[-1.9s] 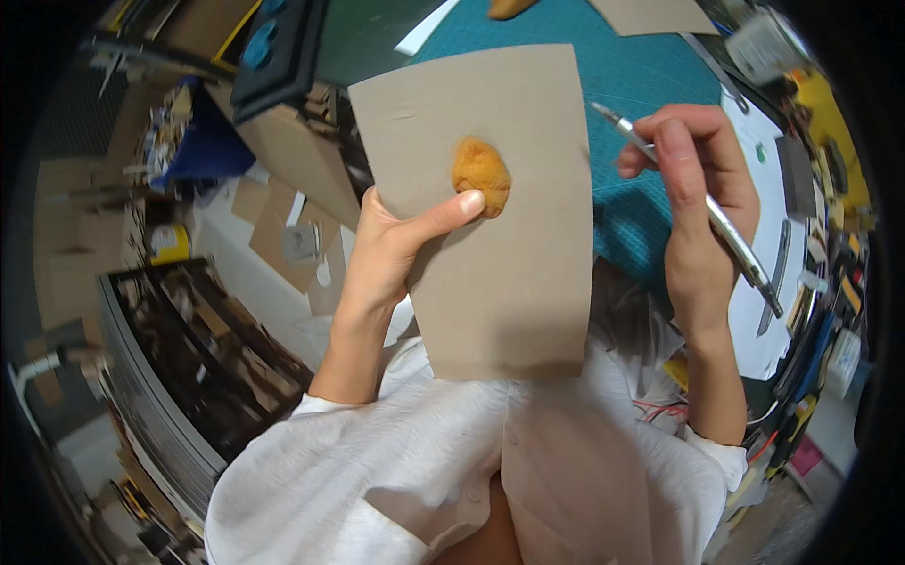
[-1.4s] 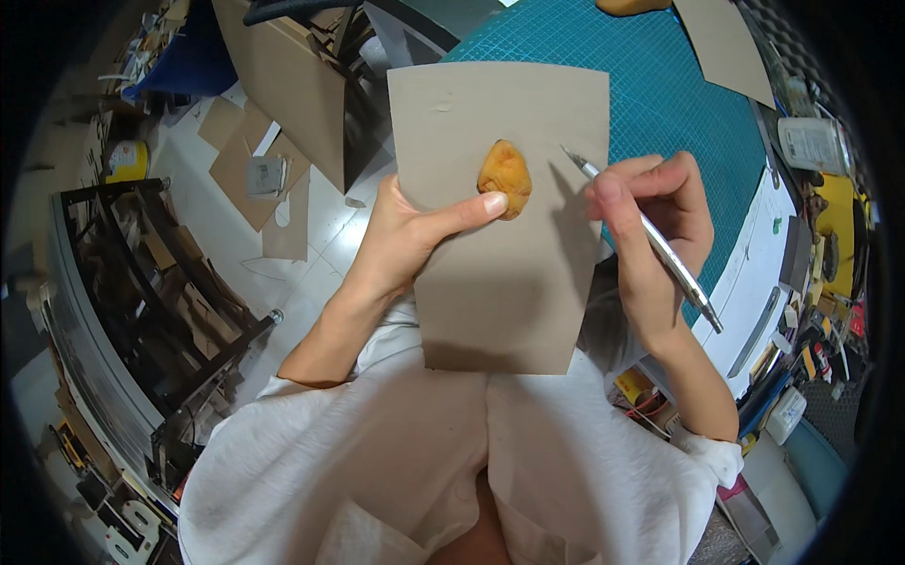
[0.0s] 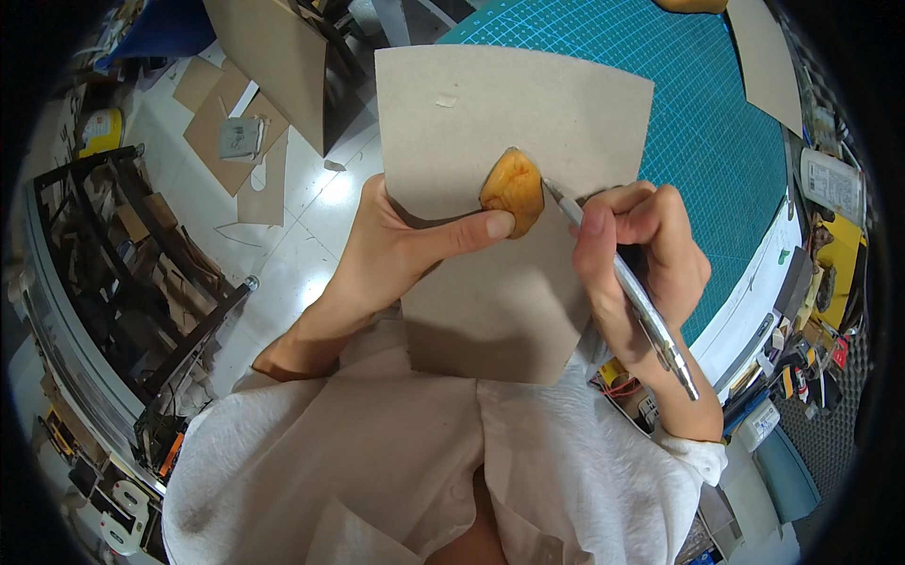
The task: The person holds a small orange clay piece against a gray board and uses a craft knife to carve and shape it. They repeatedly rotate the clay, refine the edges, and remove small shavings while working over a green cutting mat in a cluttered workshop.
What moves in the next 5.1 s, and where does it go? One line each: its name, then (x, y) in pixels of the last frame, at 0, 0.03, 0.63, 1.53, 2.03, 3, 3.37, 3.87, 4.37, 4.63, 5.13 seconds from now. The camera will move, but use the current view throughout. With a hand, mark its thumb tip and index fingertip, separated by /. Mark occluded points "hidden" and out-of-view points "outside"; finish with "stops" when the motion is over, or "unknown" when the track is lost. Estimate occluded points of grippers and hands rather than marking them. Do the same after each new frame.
small orange clay piece: (513, 192) (513, 192) (512, 184) (509, 171) stops
silver pen-shaped craft tool: (624, 278) (623, 278) (625, 280) (629, 280) (650, 272) (639, 276) (639, 278) stops
right hand: (579, 206)/(613, 238) (580, 206)/(613, 238) (581, 208)/(612, 239) (586, 232)/(608, 217) (597, 196)/(634, 234) (586, 199)/(619, 234) (585, 203)/(620, 239) stops

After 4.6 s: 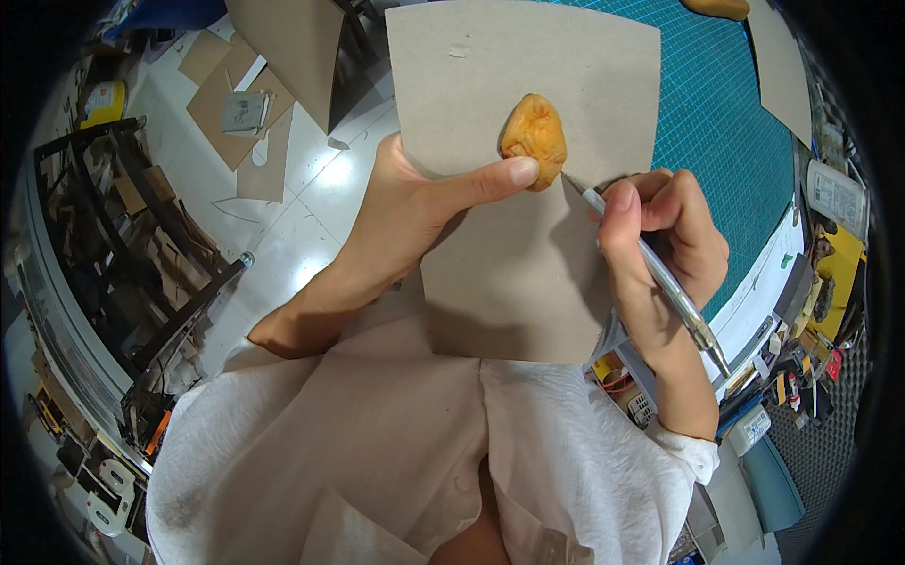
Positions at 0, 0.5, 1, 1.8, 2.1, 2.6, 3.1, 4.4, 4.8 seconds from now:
small orange clay piece: (534, 141) (535, 140) (536, 141) (536, 141) (535, 140) (536, 139) (533, 132) (523, 110) (522, 112)
silver pen-shaped craft tool: (653, 264) (654, 266) (652, 268) (650, 269) (649, 270) (648, 269) (674, 264) (627, 261) (617, 261)
left hand: (533, 170)/(523, 121) (534, 170)/(522, 124) (532, 171)/(523, 123) (533, 171)/(525, 129) (534, 170)/(527, 130) (534, 170)/(526, 125) (534, 160)/(524, 115) (523, 138)/(517, 96) (525, 140)/(517, 102)
right hand: (606, 186)/(637, 223) (604, 188)/(637, 227) (602, 191)/(635, 230) (602, 192)/(633, 229) (599, 193)/(632, 231) (598, 193)/(631, 231) (638, 183)/(665, 225) (570, 189)/(613, 216) (566, 191)/(608, 217)

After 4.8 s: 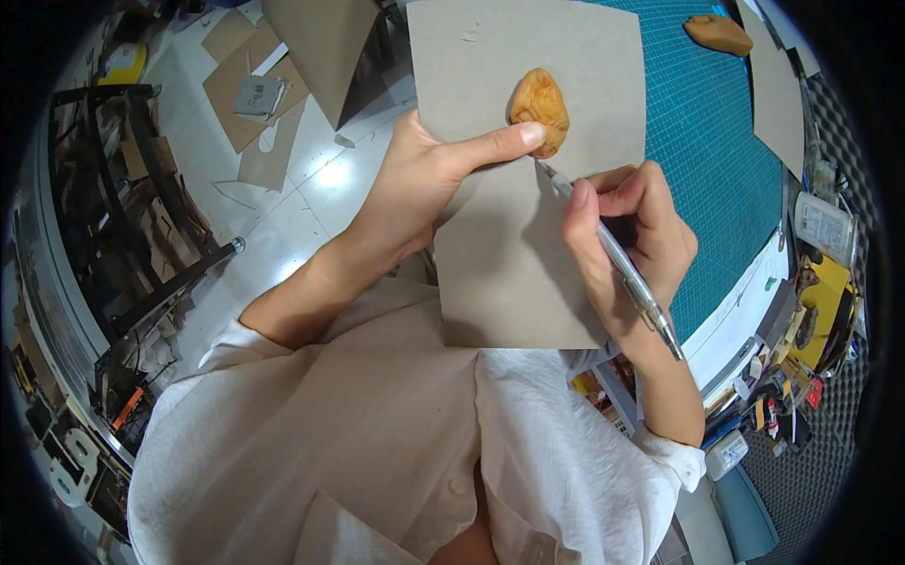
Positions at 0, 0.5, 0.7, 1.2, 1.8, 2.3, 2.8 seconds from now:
gray cardboard sheet: (529, 168) (531, 168) (530, 168) (536, 166) (537, 165) (595, 151) (593, 111)
small orange clay piece: (539, 112) (543, 111) (540, 111) (543, 118) (546, 121) (613, 118) (591, 65)
silver pen-shaped craft tool: (614, 251) (635, 254) (680, 227) (624, 286) (691, 227) (726, 250) (649, 264)
left hand: (540, 134)/(535, 105) (540, 133)/(538, 100) (538, 133)/(536, 106) (543, 142)/(531, 107) (547, 146)/(537, 116) (608, 150)/(605, 106) (601, 95)/(570, 40)
right hand: (571, 185)/(607, 211) (591, 180)/(620, 208) (617, 175)/(635, 166) (582, 224)/(604, 201) (662, 176)/(693, 166) (692, 190)/(722, 181) (631, 204)/(671, 189)

